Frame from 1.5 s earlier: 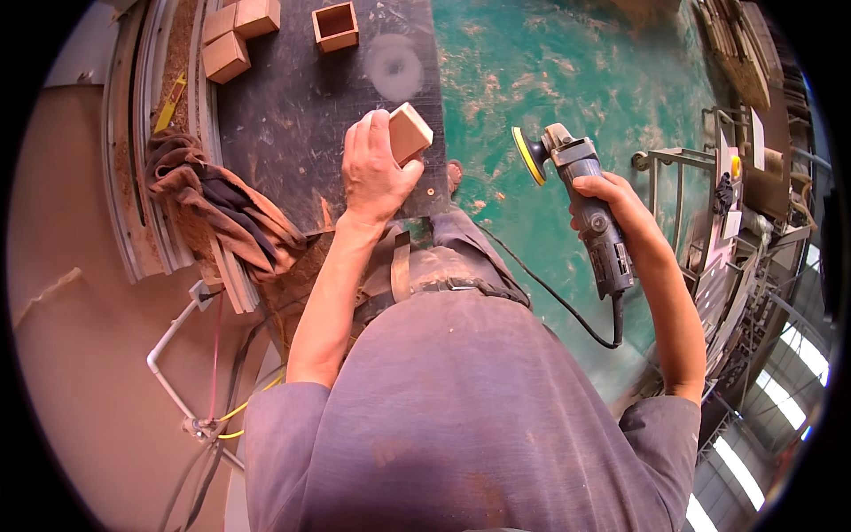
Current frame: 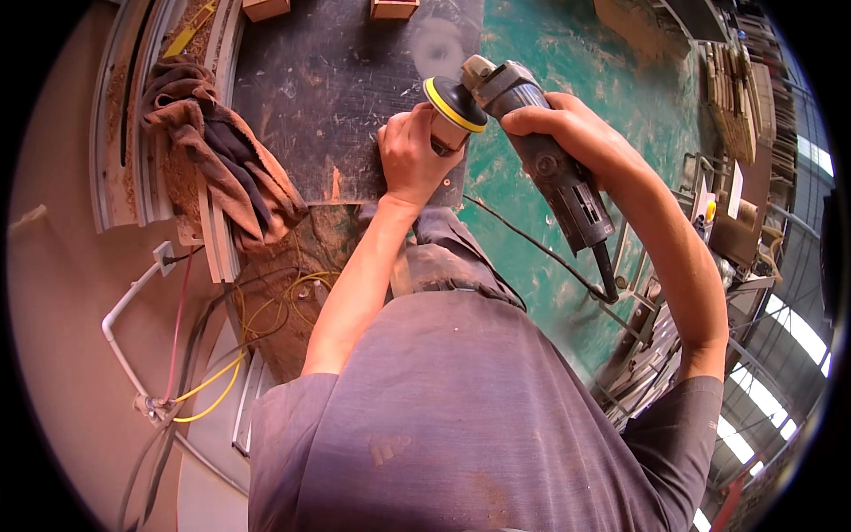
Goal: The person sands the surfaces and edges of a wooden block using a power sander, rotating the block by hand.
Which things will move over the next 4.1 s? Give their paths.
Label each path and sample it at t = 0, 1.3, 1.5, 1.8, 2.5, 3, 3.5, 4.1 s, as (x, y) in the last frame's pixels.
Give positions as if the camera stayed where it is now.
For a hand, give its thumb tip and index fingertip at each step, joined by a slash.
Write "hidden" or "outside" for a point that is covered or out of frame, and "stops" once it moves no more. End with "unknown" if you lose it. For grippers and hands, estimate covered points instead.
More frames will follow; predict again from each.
hollow wooden block: (448, 132) (441, 121) (445, 125) (452, 119) (448, 130) (451, 125) (462, 119) (451, 130)
gray power sander with yellow pad: (539, 144) (580, 231) (590, 222) (594, 200) (549, 135) (556, 129) (614, 133) (548, 128)
left hand: (458, 139)/(436, 106) (453, 146)/(415, 103) (445, 135)/(413, 103) (444, 159)/(414, 96) (452, 140)/(440, 109) stops
right hand: (509, 121)/(525, 129) (581, 213)/(573, 222) (589, 204)/(580, 213) (586, 181)/(581, 187) (526, 139)/(550, 116) (531, 133)/(553, 110) (586, 127)/(601, 115) (522, 131)/(545, 109)

